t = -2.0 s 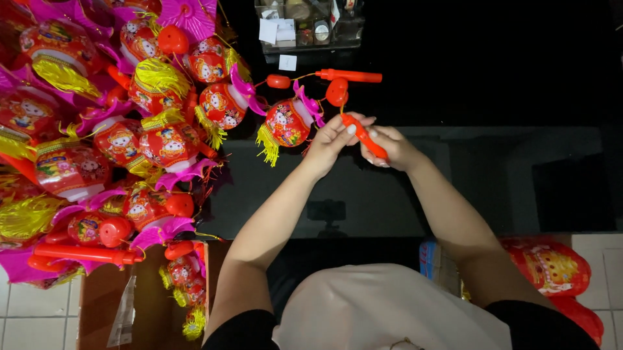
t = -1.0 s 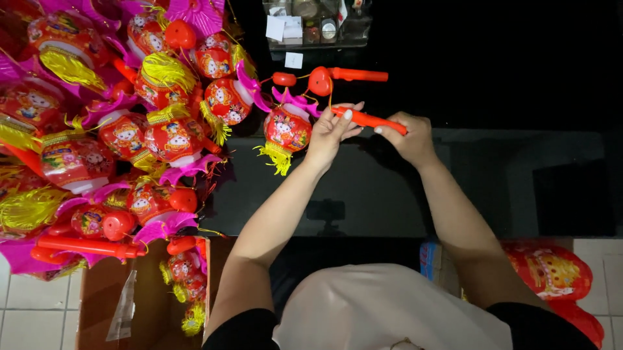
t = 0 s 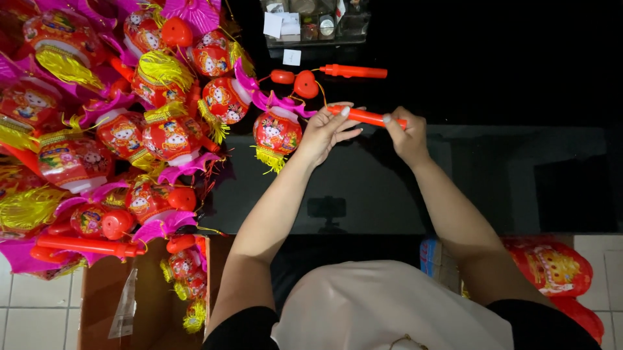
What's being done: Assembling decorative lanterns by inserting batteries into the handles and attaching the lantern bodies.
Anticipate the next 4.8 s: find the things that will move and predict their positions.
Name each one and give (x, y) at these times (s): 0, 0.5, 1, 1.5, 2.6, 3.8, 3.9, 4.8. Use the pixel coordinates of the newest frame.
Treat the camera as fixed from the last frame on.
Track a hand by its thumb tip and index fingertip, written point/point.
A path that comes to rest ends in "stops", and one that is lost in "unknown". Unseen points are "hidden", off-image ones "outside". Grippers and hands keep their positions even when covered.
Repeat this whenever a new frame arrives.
red plastic handle tube: (375, 119) (372, 116) (373, 116) (372, 119) (356, 144) (363, 138) (359, 140) (364, 126)
blue and white AA battery: hidden hidden hidden hidden (338, 117) (333, 120) (333, 121) (351, 125)
blue and white AA battery: hidden hidden hidden hidden hidden (341, 151) (342, 150) (357, 124)
left hand: (347, 110)/(352, 105) (343, 102)/(348, 108) (341, 105)/(347, 102) (341, 105)/(347, 106) (330, 103)/(342, 101) (327, 99)/(341, 104) (325, 100)/(340, 103) (347, 111)/(356, 109)
right hand: (386, 116)/(390, 129) (377, 121)/(385, 119) (381, 118)/(386, 118) (376, 121)/(379, 126) (353, 153)/(358, 144) (343, 159)/(351, 133) (342, 156)/(351, 135) (352, 134)/(358, 114)

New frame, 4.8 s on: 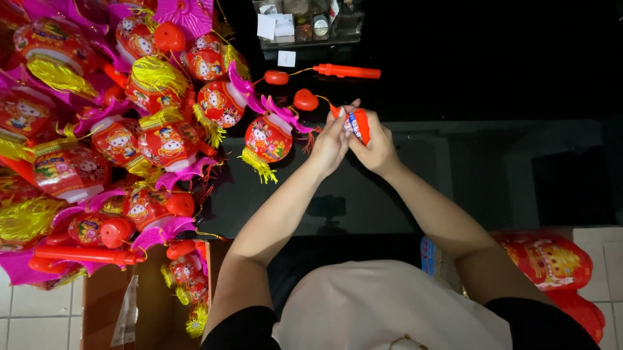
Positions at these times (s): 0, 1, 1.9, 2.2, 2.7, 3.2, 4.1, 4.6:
red toy lantern with magenta roof and yellow tassel: (269, 137) (262, 137) (255, 136) stops
red plastic handle tube: (362, 126) (392, 131) (362, 133) (364, 135) (368, 130) (367, 128) (362, 131) (362, 131)
left hand: (344, 112)/(354, 110) (350, 115)/(351, 111) (333, 106)/(341, 104) (336, 109)/(340, 105) (341, 114)/(343, 99) stops
right hand: (350, 134)/(356, 115) (392, 121)/(383, 116) (360, 137)/(363, 132) (358, 137)/(366, 129) (364, 136)/(372, 127) (361, 132)/(371, 127) (363, 132)/(358, 130) (362, 135)/(357, 134)

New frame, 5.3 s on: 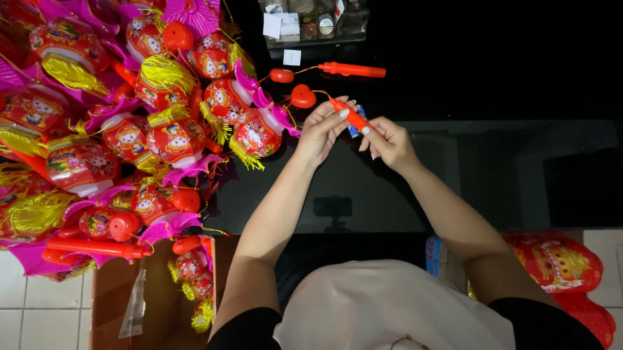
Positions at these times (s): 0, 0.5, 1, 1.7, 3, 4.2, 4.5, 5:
red toy lantern with magenta roof and yellow tassel: (258, 132) (259, 132) (258, 133) (258, 131) (261, 131) (249, 229) (199, 267) (198, 270)
red plastic handle tube: (365, 127) (366, 127) (370, 126) (368, 127) (364, 136) (245, 215) (180, 258) hidden
left hand: (347, 113)/(347, 98) (350, 114)/(349, 98) (348, 113)/(348, 97) (352, 117)/(351, 100) (349, 126)/(353, 105) (214, 268)/(208, 236) (160, 300)/(167, 284) (181, 294)/(146, 314)
right hand: (367, 130)/(361, 131) (365, 129)/(366, 126) (366, 129)/(366, 121) (360, 134)/(365, 118) (370, 135)/(361, 143) (253, 221)/(238, 209) (196, 268)/(187, 256) (223, 229)/(216, 225)

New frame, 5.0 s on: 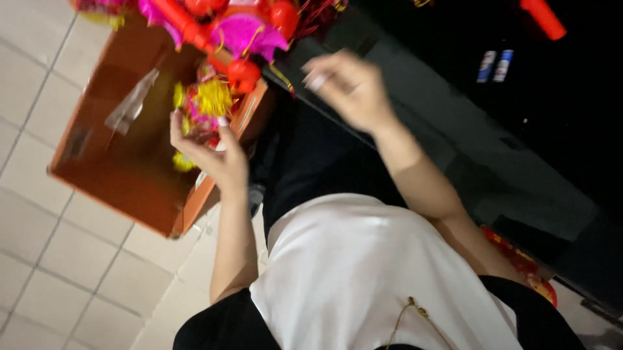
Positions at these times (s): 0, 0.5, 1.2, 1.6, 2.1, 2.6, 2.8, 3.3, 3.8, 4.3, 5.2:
red toy lantern with magenta roof, tassel and handle: outside outside outside (586, 8) (589, 153) (465, 17) (473, 44) (466, 80) (469, 66) (465, 72) (473, 71)
left hand: (221, 120)/(176, 116) (418, 51)/(426, 15) (411, 37)/(421, 1) (474, 67)/(476, 4) (537, 146)/(610, 73) outside outside/(533, 3) (467, 67)/(519, 31) (452, 57)/(486, 40) (459, 61)/(486, 44) (492, 41)/(511, 39)
right hand: (315, 80)/(312, 70) outside outside outside outside (529, 107)/(523, 62) (551, 76)/(517, 54) (509, 86)/(502, 60) (522, 79)/(511, 70) (520, 78)/(498, 84) (528, 79)/(498, 90)

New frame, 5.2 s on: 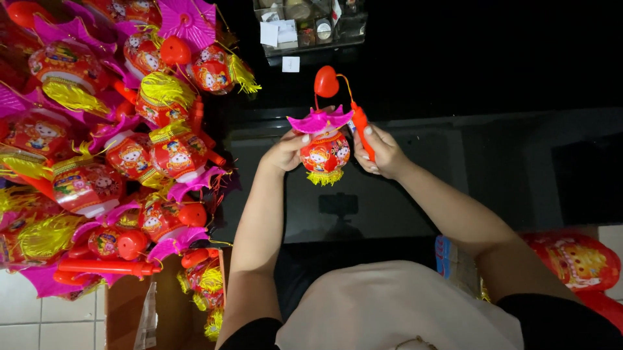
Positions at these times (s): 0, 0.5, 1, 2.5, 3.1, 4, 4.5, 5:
red toy lantern with magenta roof, tassel and handle: (324, 151) (325, 151) (325, 151) (338, 176) (346, 195) (340, 199) (305, 166) (257, 145)
left hand: (312, 133)/(330, 117) (314, 133)/(332, 114) (315, 133)/(334, 114) (354, 204)/(336, 130) (344, 217)/(349, 182) (310, 195)/(350, 184) (297, 166)/(301, 154) (360, 165)/(341, 141)
right hand: (367, 126)/(357, 144) (363, 130)/(352, 143) (362, 131)/(353, 144) (360, 164)/(353, 151) (378, 193)/(362, 190) (393, 187)/(378, 182) (378, 140)/(357, 148) (366, 123)/(353, 127)

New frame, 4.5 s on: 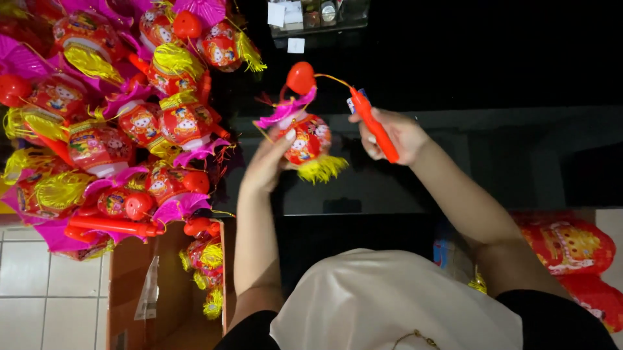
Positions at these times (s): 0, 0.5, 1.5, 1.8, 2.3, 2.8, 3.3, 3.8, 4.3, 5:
red toy lantern with magenta roof, tassel and handle: (305, 137) (261, 119) (260, 118) (242, 122) stops
left hand: (297, 133)/(301, 126) (356, 134)/(339, 110) (343, 99)/(347, 83) (328, 93)/(329, 79) (331, 97)/(331, 86) (328, 91)/(329, 82) (324, 88)/(324, 80) stops
right hand: (374, 113)/(355, 121) (365, 101)/(353, 106) (363, 112)/(353, 115) (361, 114)/(356, 117) (362, 112)/(367, 118) (361, 111)/(368, 106) (364, 107)/(366, 112) (365, 107)/(364, 114) stops

